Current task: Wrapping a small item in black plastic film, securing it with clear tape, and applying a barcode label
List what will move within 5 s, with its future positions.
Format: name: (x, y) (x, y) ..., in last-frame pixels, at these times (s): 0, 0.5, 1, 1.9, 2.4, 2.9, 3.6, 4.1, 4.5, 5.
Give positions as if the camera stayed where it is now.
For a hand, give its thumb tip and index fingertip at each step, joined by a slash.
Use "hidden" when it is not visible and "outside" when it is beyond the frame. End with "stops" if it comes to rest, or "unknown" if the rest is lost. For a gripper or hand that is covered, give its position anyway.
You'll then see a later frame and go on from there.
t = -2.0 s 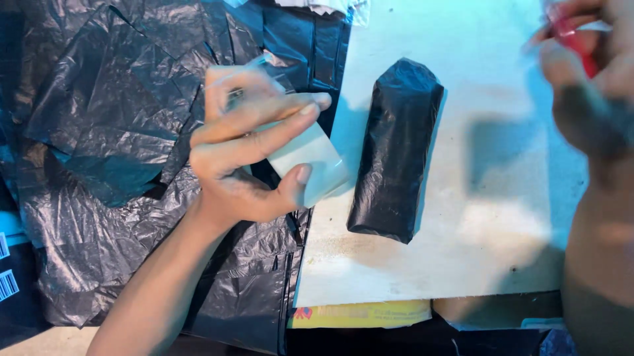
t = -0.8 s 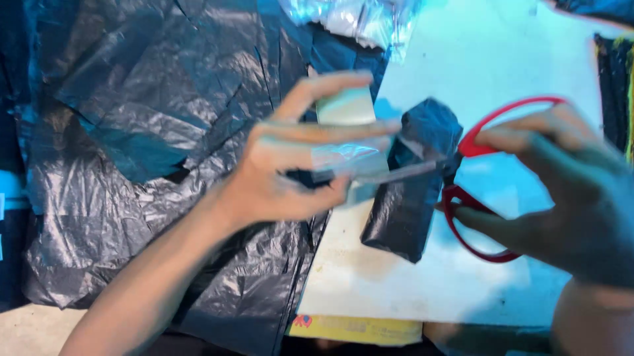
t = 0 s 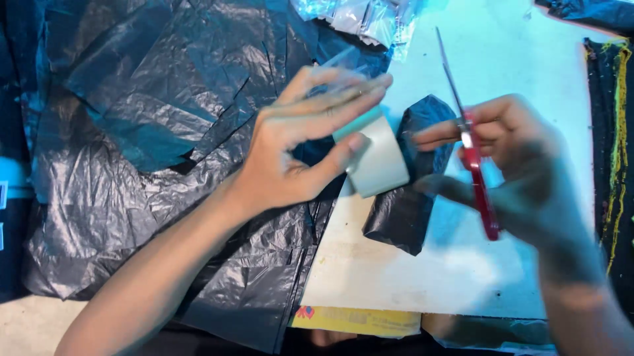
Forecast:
roll of clear tape: (371, 153) (350, 145) (361, 162) (352, 164) (314, 165) (341, 125) (349, 119) (343, 118) (342, 112) (335, 115)
red-handled scissors: (471, 148) (400, 149) (422, 168) (400, 178) (448, 158) (455, 150) (451, 135) (443, 134) (438, 132) (420, 131)
left hand: (361, 139)/(377, 97) (335, 107)/(355, 71) (339, 121)/(364, 86) (335, 133)/(354, 60) (311, 135)/(344, 66) (352, 139)/(362, 68) (371, 132)/(408, 144) (352, 118)/(397, 139) (366, 128)/(408, 138) (363, 126)/(404, 144)
right hand: (426, 184)/(447, 130) (371, 182)/(395, 145) (394, 201)/(399, 157) (374, 208)/(391, 172) (421, 218)/(451, 125) (432, 203)/(459, 126) (429, 155)/(458, 103) (416, 160)/(455, 107) (428, 174)/(447, 116) (399, 175)/(439, 124)

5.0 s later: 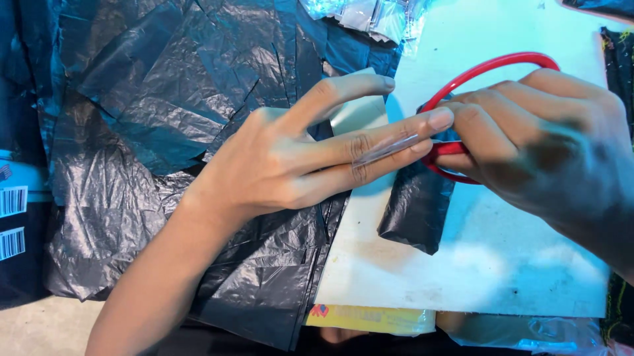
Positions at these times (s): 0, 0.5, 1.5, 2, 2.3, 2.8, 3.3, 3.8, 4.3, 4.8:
roll of clear tape: (359, 114) (351, 108) (372, 108) (513, 32) (518, 44) (554, 35) stops
red-handled scissors: (443, 129) (483, 119) (532, 102) stops
item wrapped in black plastic: (421, 180) (421, 180) (421, 180) (421, 180) (421, 180) (421, 180) (421, 180) (450, 140) (462, 103) (428, 122)
strip of clear tape: hidden (361, 100) (327, 77) (354, 112) (360, 120) (368, 129) (479, 61) (487, 58) (539, 39) (613, 44)
left hand: (383, 124)/(428, 142) (377, 109)/(399, 107) (379, 126)/(382, 78) (382, 157)/(394, 116) (382, 173)/(401, 128) (399, 192)/(424, 163) (400, 267)/(443, 201) (400, 218)/(430, 180) (408, 198)/(408, 112) (394, 207)/(419, 158)
right hand: (419, 172)/(458, 120) (467, 154)/(489, 99) (391, 181)/(389, 33) (527, 73)/(495, 26) (462, 33)/(476, 32) (398, 145)/(387, 147) (504, 57)/(493, 84) (528, 50)/(486, 101) (595, 37)/(524, 42) outside/(549, 18)

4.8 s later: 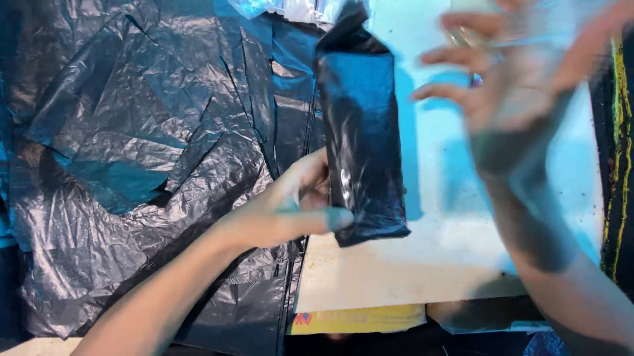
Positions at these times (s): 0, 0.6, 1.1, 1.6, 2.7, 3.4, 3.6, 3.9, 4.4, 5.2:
item wrapped in black plastic: (362, 133) (334, 139) (344, 169) (350, 170) (348, 190) (332, 150) (324, 156) (326, 165) (347, 186) (354, 181)
strip of clear tape: (535, 35) (420, 103) (396, 136) (418, 143) (437, 160) (368, 258) (334, 276) (326, 289) (386, 264) (377, 114)
left hand: (349, 216)/(372, 161) (304, 115)/(312, 73) (298, 107)/(297, 97) (312, 117)/(318, 99) (320, 146)/(315, 98) (297, 126)/(303, 101) (304, 126)/(301, 71) (309, 123)/(296, 101) (325, 154)/(336, 123) (340, 154)/(349, 136)
right hand: (572, 69)/(480, 9) (446, 113)/(383, 65) (413, 149)/(370, 157) (396, 134)/(386, 62) (411, 107)/(388, 64) (386, 272)/(317, 168) (346, 291)/(286, 201) (336, 292)/(276, 209) (394, 273)/(303, 200) (375, 130)/(402, 83)

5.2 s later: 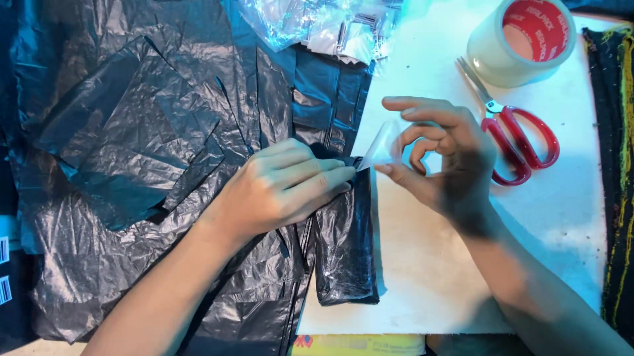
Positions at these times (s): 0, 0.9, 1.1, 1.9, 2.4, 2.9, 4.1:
item wrapped in black plastic: (346, 229) (352, 241) (351, 242) stops
strip of clear tape: (381, 148) (356, 234) (354, 233) (344, 214) (355, 212) (371, 203) (395, 140)
left hand: (340, 187)/(350, 171) (346, 219)/(362, 210) (347, 205)/(352, 204) (339, 195)/(353, 184) (339, 195)/(345, 191) (333, 183)/(347, 157) (354, 216)/(357, 206)
right hand: (378, 163)/(409, 120) (361, 246)/(358, 130) (362, 244)/(356, 140) (367, 249)/(357, 202) (369, 205)/(368, 205) (411, 229)/(404, 193) (410, 135)/(400, 116)

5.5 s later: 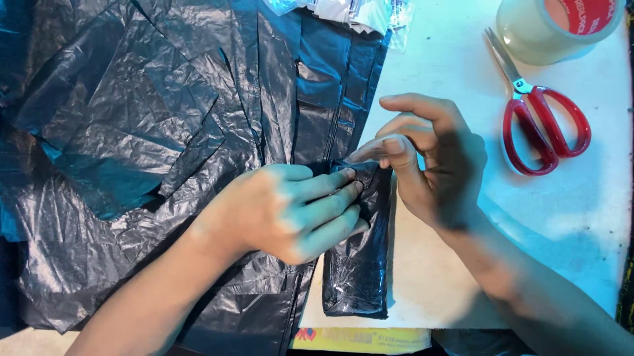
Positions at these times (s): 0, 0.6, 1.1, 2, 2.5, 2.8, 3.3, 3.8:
strip of clear tape: (371, 150) (358, 163) (368, 178) (363, 203) (361, 202) (361, 206) stops
left hand: (361, 222)/(347, 216) (356, 223)/(343, 219) (364, 229)/(340, 196) (345, 262)/(346, 177) (342, 268)/(351, 176) (343, 265)/(356, 178) (328, 282)/(355, 181) (338, 201)/(349, 177)
right hand: (392, 140)/(384, 112) (379, 164)/(377, 130) (387, 187)/(379, 149) (379, 257)/(373, 241) (362, 246)/(355, 223) (364, 255)/(375, 242) (356, 320)/(395, 292) (364, 307)/(349, 251)

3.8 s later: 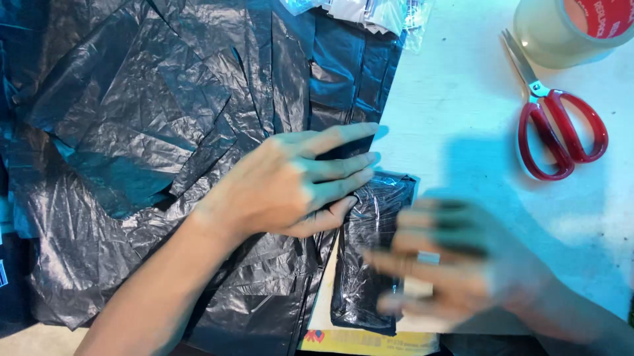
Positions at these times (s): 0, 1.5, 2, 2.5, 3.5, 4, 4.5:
item wrapped in black plastic: (372, 252) (397, 188) (404, 120) (411, 163) (410, 119) (422, 119) (422, 119)
left hand: (353, 203)/(364, 178) (372, 184)/(362, 119) (319, 135)/(319, 97) (367, 167)/(346, 98) (361, 158)/(380, 107) (383, 178)/(402, 132) (383, 179)/(400, 123)
right hand: (379, 310)/(364, 253) (416, 202)/(402, 158) (502, 113)/(474, 77) (592, 169)/(507, 87) (475, 94)/(519, 74) unknown

